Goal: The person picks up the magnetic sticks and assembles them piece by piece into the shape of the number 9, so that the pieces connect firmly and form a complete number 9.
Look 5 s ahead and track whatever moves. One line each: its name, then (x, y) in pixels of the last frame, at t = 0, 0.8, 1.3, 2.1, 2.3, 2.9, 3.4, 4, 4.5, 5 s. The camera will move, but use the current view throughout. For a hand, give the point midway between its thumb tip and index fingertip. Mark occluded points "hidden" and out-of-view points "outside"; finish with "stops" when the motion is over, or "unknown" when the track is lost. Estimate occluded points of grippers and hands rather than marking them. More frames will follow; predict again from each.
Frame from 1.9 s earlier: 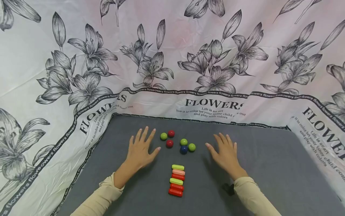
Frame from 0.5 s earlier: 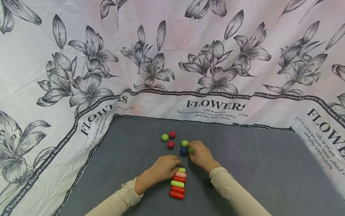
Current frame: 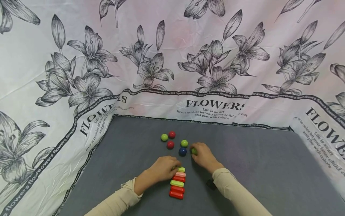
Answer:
green magnetic ball: (194, 151) (197, 155) (193, 160) (190, 163) stops
left hand: (182, 167) (181, 166) (181, 165) (182, 163) (182, 163) (182, 163) (183, 163) (176, 143) (170, 135) (168, 137)
right hand: (194, 151) (195, 154) (192, 160) (188, 163) stops

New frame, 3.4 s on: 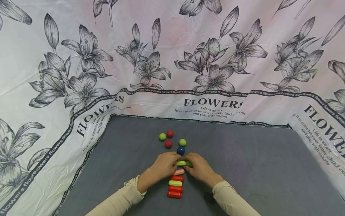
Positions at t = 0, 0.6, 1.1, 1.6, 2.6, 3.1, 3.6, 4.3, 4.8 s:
green magnetic ball: (162, 137) (162, 137) (162, 136) (163, 137) (161, 141) (161, 150) (168, 160) (170, 161) (171, 160)
left hand: (181, 162) (174, 143) (168, 134) (166, 136) (164, 141) (164, 150) (170, 160) (173, 161) (173, 161)

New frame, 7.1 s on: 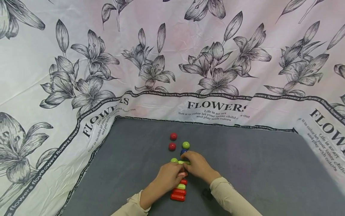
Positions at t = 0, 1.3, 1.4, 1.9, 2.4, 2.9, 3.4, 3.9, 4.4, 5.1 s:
pink magnetic stick: (182, 174) (169, 170) (168, 169) (169, 169) (170, 170) (170, 170) (168, 171) stops
left hand: (186, 173) (175, 166) (174, 165) (174, 163) (174, 162) (174, 163) (172, 165) stops
right hand: (184, 161) (184, 162) (184, 163) (184, 163) (183, 163) (183, 163) (187, 150) (189, 149) (187, 150) (183, 153)

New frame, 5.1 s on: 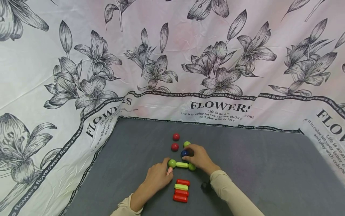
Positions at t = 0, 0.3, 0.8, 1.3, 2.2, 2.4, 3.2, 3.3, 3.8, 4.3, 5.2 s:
blue magnetic ball: (184, 154) (184, 154) (185, 154) (182, 158) (167, 188) (165, 187) (166, 186) (166, 186) (166, 186) (164, 186) (165, 183)
right hand: (186, 153) (185, 153) (186, 154) (182, 158) (167, 186) (166, 186) (167, 185) (167, 185) (166, 185) (170, 182) (190, 173)

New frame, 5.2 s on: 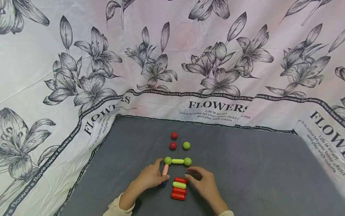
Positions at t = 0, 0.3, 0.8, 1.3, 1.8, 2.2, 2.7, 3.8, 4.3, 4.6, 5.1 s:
blue magnetic ball: (163, 182) (163, 183) (163, 183) (163, 180) (163, 179) (163, 176) stops
right hand: (188, 171) (185, 174) (184, 176) (183, 176) (183, 177) (182, 176) (179, 176) (176, 177) (176, 177) (177, 177) (182, 179)

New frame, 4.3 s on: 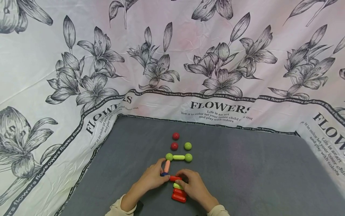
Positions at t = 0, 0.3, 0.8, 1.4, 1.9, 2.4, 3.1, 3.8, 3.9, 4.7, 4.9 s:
lime green magnetic stick: (179, 186) (179, 186) (179, 186) (180, 187) (179, 186) (179, 187) (180, 187) (181, 187) (181, 187) (184, 181) (185, 178)
left hand: (170, 168) (170, 168) (171, 168) (171, 168) (171, 168) (171, 163) (177, 153) (181, 153) (181, 154) (179, 158) (179, 158)
right hand: (178, 178) (178, 178) (184, 179) (183, 184) (183, 184) (183, 185) (183, 186) (182, 187) (182, 187) (186, 182) (187, 179)

